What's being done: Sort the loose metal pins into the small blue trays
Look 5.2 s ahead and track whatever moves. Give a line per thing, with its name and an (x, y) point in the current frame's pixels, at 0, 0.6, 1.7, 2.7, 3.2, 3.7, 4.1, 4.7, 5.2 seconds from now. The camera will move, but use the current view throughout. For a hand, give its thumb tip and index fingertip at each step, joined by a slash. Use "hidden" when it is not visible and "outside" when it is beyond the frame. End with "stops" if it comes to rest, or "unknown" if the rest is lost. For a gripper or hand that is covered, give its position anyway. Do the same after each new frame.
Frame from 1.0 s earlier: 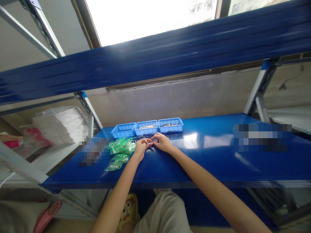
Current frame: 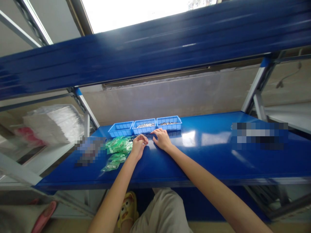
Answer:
left hand: (146, 142)/(144, 141) (146, 140)/(144, 139) (150, 141)/(150, 138) (144, 135)/(147, 137) (146, 140)/(147, 135) (148, 142)/(152, 140) (149, 141)/(152, 140) (150, 141)/(151, 142) (149, 140)/(149, 141)
right hand: (154, 137)/(151, 134) (153, 138)/(150, 136) (153, 133)/(151, 134) (155, 128)/(151, 133) (154, 128)/(151, 134) (154, 128)/(151, 136) (154, 128)/(151, 138) (153, 135)/(154, 138) (153, 140)/(153, 141)

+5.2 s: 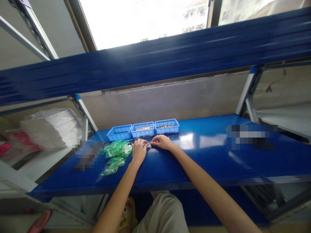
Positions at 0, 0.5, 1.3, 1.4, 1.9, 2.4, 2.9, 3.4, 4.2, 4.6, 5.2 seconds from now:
left hand: (148, 143)/(148, 144) (151, 143)/(150, 145) (147, 142)/(147, 142) (147, 144)/(147, 142) (149, 146)/(148, 143) (148, 142)/(148, 138) (150, 138)/(150, 138) (149, 140)/(150, 140) (151, 138)/(150, 138) (149, 134)/(147, 136) (147, 133)/(146, 135)
right hand: (151, 143)/(152, 144) (149, 138)/(148, 139) (152, 133)/(151, 134) (153, 132)/(152, 133) (150, 133)/(150, 134) (153, 135)/(151, 135) (156, 138)/(153, 137) (153, 141)/(153, 140) (151, 134)/(152, 135) (152, 132)/(153, 136) (154, 131)/(154, 132)

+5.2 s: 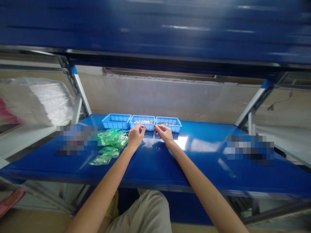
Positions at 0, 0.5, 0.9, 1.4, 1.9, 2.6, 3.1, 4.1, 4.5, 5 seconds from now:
thin metal pin: (149, 127) (142, 126) (146, 132) (149, 133) (148, 129) (149, 130) (148, 128) (149, 131) (148, 133) (147, 134)
left hand: (146, 127)/(145, 129) (139, 124)/(143, 126) (147, 135)/(144, 136) (148, 134)/(148, 135) (147, 127)/(146, 128) (149, 128)/(146, 126) (146, 125)/(145, 126) (147, 134)/(149, 130) (143, 139)/(147, 135) (142, 138)/(143, 138)
right hand: (155, 126)/(154, 127) (152, 123)/(152, 117) (152, 132)/(150, 129) (152, 135)/(151, 134) (150, 131)/(149, 128) (150, 130)/(150, 130) (151, 130)/(151, 130) (152, 129)/(153, 130) (150, 130)/(151, 131) (148, 132)/(149, 133)

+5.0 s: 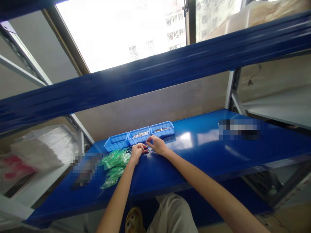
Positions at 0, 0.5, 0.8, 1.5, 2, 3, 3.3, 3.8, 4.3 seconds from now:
thin metal pin: (146, 145) (145, 145) (145, 145) (145, 145) (148, 140) (145, 140) (137, 142) hidden hidden
left hand: (143, 151)/(144, 150) (142, 147)/(140, 149) (142, 146)/(139, 148) (141, 145)/(138, 145) (148, 142)/(147, 141) (143, 144)/(145, 140) (134, 145)/(137, 141) (139, 147)/(140, 144) (144, 146)/(146, 144)
right hand: (147, 143)/(148, 143) (147, 143)/(148, 144) (147, 144)/(148, 145) (147, 143)/(148, 143) (149, 136)/(149, 138) (150, 136)/(150, 137) (150, 138)/(150, 139) (147, 139)/(145, 135) (151, 140)/(148, 137)

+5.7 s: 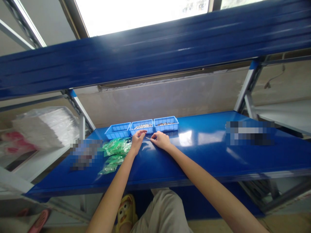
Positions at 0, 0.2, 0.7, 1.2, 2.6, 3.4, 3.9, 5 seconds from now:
left hand: (145, 133)/(147, 131) (142, 137)/(145, 133) (145, 143)/(151, 139) (145, 141)/(144, 142) (146, 142)/(143, 140) (148, 140)/(149, 140) (146, 139)/(148, 137) (147, 145)/(147, 143)

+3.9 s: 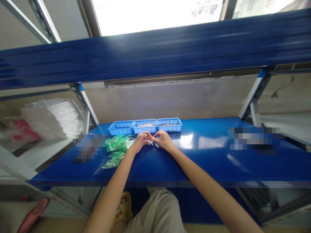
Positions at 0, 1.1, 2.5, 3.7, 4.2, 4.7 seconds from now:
left hand: (149, 137)/(150, 136) (149, 144)/(149, 142) (146, 141)/(143, 139) (152, 133)/(151, 133) (150, 131)/(149, 133) (147, 137)/(149, 135)
right hand: (152, 137)/(155, 139) (150, 137)/(152, 137) (156, 135)/(157, 137) (153, 129)/(153, 131) (153, 132)/(153, 133) (155, 129)/(155, 130)

